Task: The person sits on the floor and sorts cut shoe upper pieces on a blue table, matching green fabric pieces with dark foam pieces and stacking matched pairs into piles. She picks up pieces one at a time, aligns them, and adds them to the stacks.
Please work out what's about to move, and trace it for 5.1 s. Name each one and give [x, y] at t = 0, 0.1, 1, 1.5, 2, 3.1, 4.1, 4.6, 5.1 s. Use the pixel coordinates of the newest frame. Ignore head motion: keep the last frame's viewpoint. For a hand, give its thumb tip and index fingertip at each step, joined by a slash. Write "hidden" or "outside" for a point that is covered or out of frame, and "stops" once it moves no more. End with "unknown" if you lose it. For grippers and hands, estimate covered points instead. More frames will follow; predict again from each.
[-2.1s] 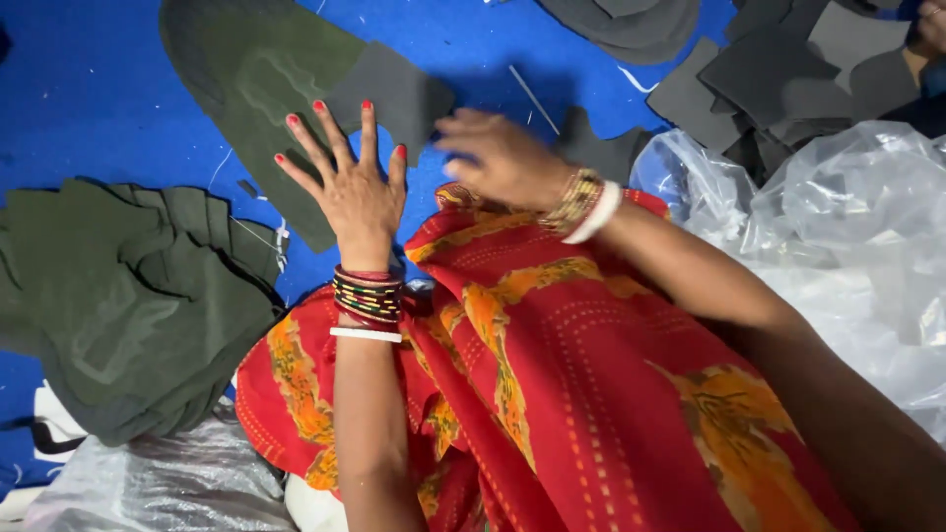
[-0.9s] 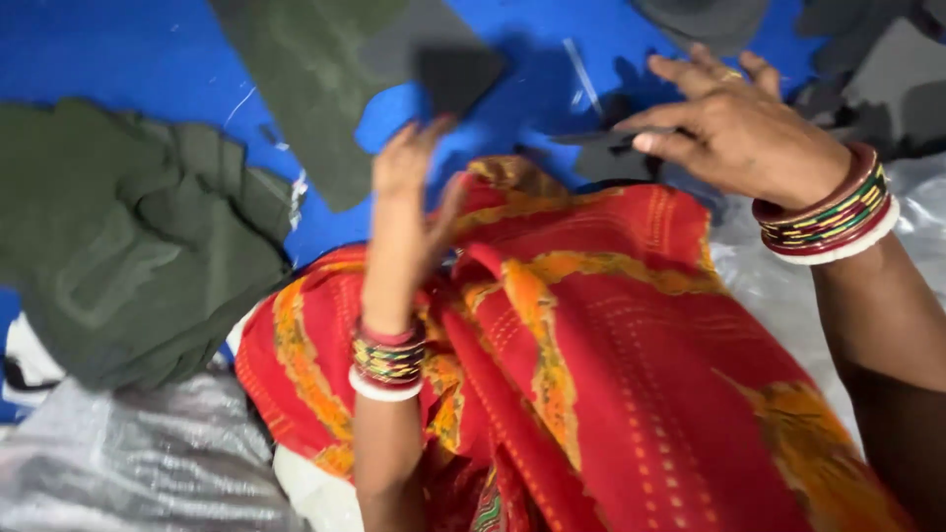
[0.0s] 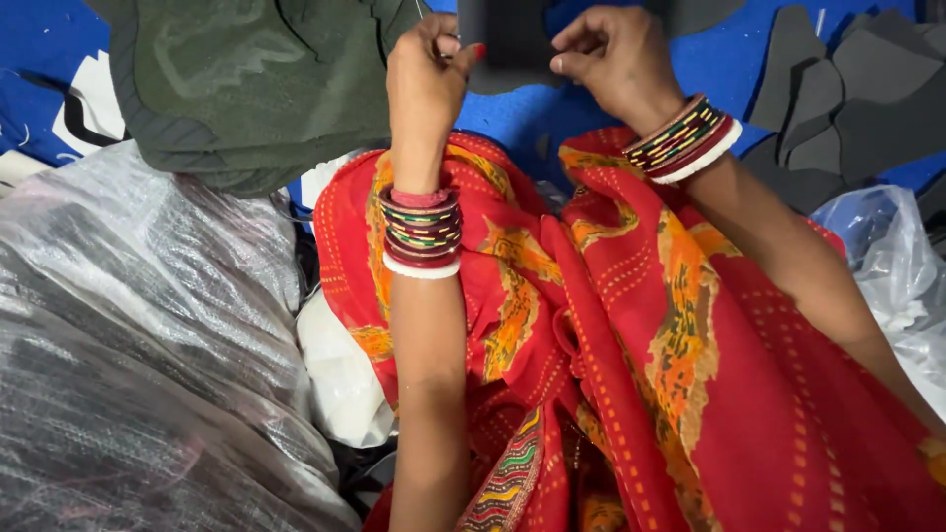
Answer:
green fabric shoe upper: [236, 66] [236, 66] [236, 66] [236, 66] [236, 66] [267, 26] [245, 1] outside hidden
dark gray foam piece: [507, 37] [511, 38] [511, 22] [475, 38] stops
left hand: [471, 47]/[456, 22] [472, 51]/[458, 25] [578, 31]/outside [442, 77]/[439, 43] [438, 194]/[424, 175] [138, 51]/[140, 90] outside/[152, 2] [295, 119]/[203, 52] [472, 188]/outside
right hand: [557, 59]/[561, 44] [559, 56]/[561, 46] [591, 48]/[600, 40] [514, 50]/[498, 12] [496, 50]/[496, 34] [316, 169]/[304, 142] [236, 175]/[189, 53] outside unknown

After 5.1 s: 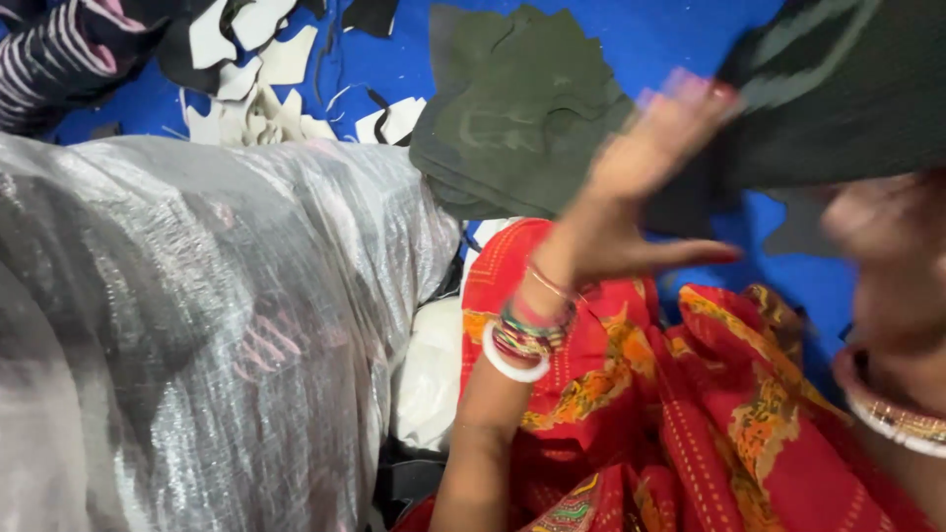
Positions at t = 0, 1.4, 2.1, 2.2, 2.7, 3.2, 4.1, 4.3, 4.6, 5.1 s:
dark gray foam piece: hidden [930, 350] [930, 350] [924, 342] outside [724, 210] [666, 201] [667, 200] [670, 197] [672, 193]
left hand: [700, 234]/[672, 103] [659, 191]/[653, 166] [666, 226]/[679, 197] [671, 231]/[685, 204] [695, 252]/[713, 229] [663, 229]/[661, 205] [634, 192]/[638, 176] [635, 193]/[638, 178] [639, 196]/[637, 183] [701, 215]/[707, 167]

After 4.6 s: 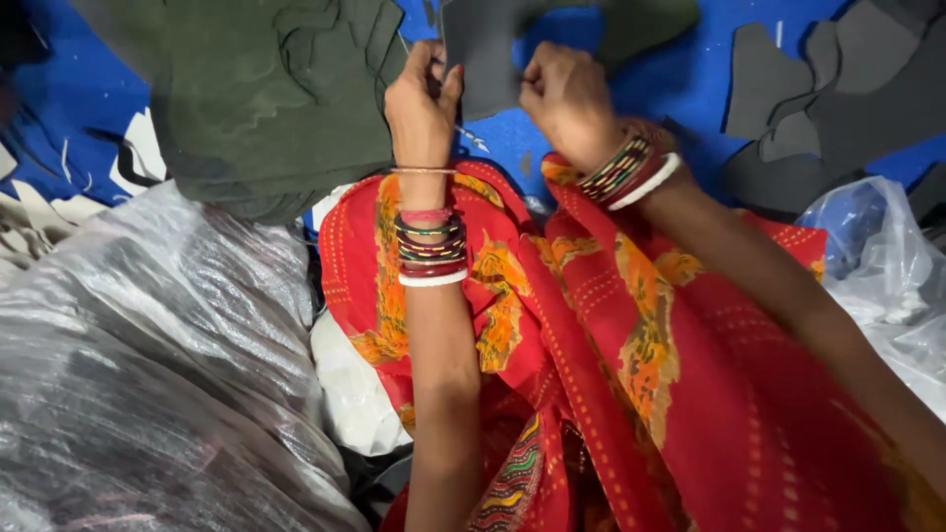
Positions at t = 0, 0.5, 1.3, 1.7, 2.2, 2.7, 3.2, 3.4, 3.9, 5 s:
green fabric shoe upper: [236, 96] [236, 96] [236, 96] [236, 96] [236, 96] [236, 96] [236, 96] [236, 96] [236, 96] [261, 104]
dark gray foam piece: hidden hidden [661, 60] [659, 22] [636, 28] [645, 20] [634, 22] [647, 19] [663, 2] [663, 2]
left hand: [456, 68]/[442, 54] [539, 47]/outside [653, 91]/[610, 98] [625, 80]/[604, 30] [624, 79]/[594, 27] [625, 79]/[614, 66] [624, 78]/[613, 65] [641, 84]/[620, 65] [219, 133]/[160, 173] [187, 144]/[143, 158]
right hand: [524, 82]/[535, 75] [566, 109]/[578, 94] [743, 48]/[767, 17] unknown

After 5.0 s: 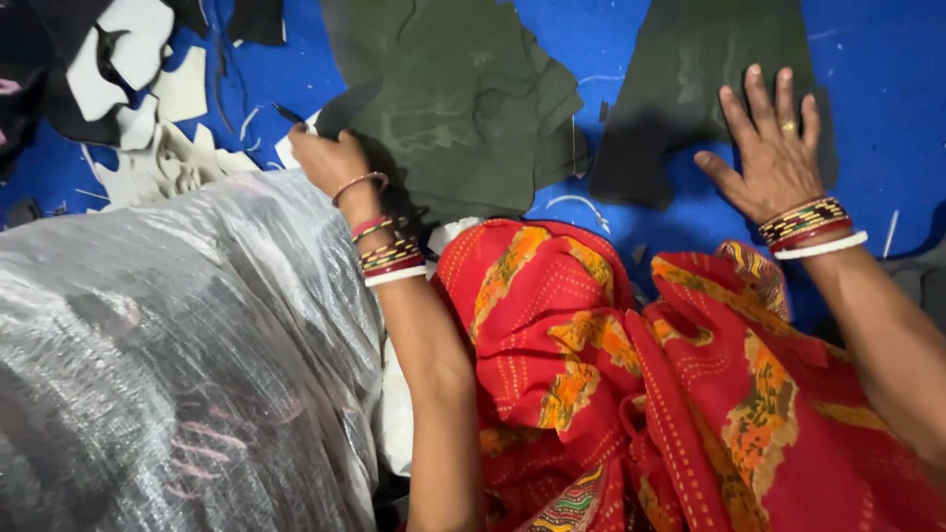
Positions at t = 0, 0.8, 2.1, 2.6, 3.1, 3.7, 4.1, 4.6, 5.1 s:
green fabric shoe upper: [429, 118] [544, 203] [712, 158] [733, 90] [725, 88] [742, 70] stops
left hand: [344, 130]/[306, 128] [503, 174]/[503, 149] [635, 158]/[653, 125] [661, 113]/[640, 48] [667, 117]/[649, 51] [670, 141]/[673, 93] [673, 147]/[689, 126] [674, 146]/[685, 126] [760, 218]/[782, 192]
right hand: [695, 161]/[727, 90] [598, 171]/outside [886, 95]/[828, 111] [802, 117]/[845, 40] [764, 126]/[798, 62] outside outside outside [926, 186]/outside

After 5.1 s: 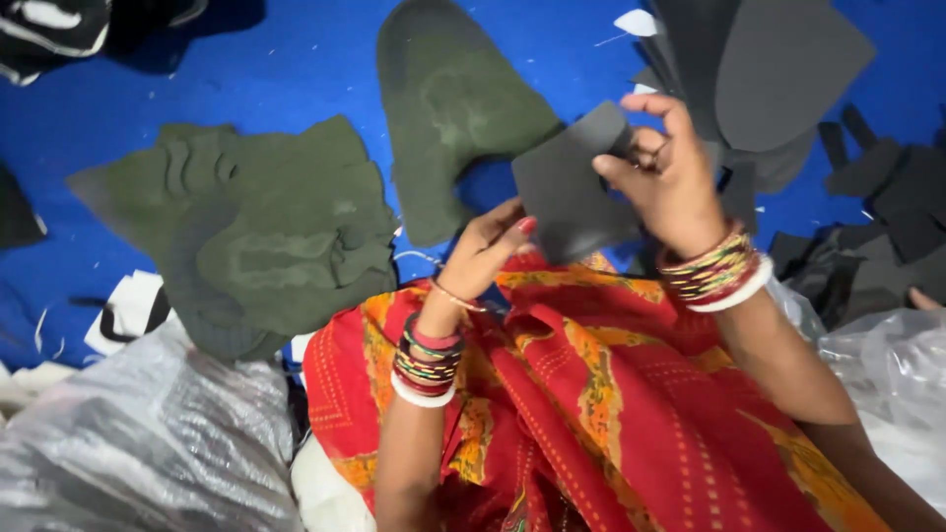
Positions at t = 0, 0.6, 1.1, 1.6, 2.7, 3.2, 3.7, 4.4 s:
dark gray foam piece: [573, 185] [498, 186] [426, 169] [432, 171] [430, 175] [433, 173] [421, 187] [421, 190]
dark gray foam piece: hidden [511, 197] [455, 268] [455, 268] [455, 268] [455, 268] [516, 266] [506, 142]
left hand: [525, 226]/[533, 194] [545, 248]/[503, 187] [409, 200]/[394, 178] [414, 196]/[398, 179] [416, 202]/[397, 190] [417, 201]/[391, 184] [489, 175]/[449, 124] [526, 199]/[494, 153]
right hand: [597, 166]/[619, 111] [540, 205]/[526, 186] [492, 202]/[485, 189] [479, 197]/[483, 196] [479, 194]/[483, 194] [476, 196]/[486, 194] [569, 265]/[555, 234] [558, 129]/[554, 115]

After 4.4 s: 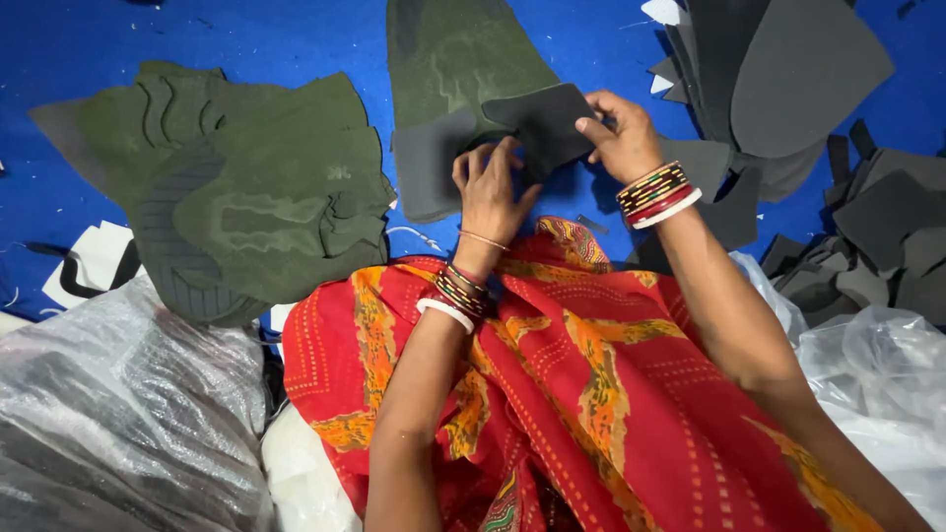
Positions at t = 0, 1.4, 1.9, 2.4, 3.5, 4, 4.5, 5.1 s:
green fabric shoe upper: [263, 219] [263, 219] [263, 219] [264, 210] [68, 168] [96, 288] [251, 186] [397, 89]
left hand: [537, 190]/[514, 138] [546, 182]/[533, 171] [271, 190]/[209, 196] [203, 215]/[164, 228] [208, 209]/[163, 220] [111, 321]/[48, 285] [173, 291]/[102, 305] [429, 206]/[430, 179]
right hand: [579, 123]/[576, 108] [586, 131]/[602, 93] [501, 156]/[489, 96] [475, 147]/[468, 87] [154, 53]/[163, 34] [137, 200]/[126, 174] unknown

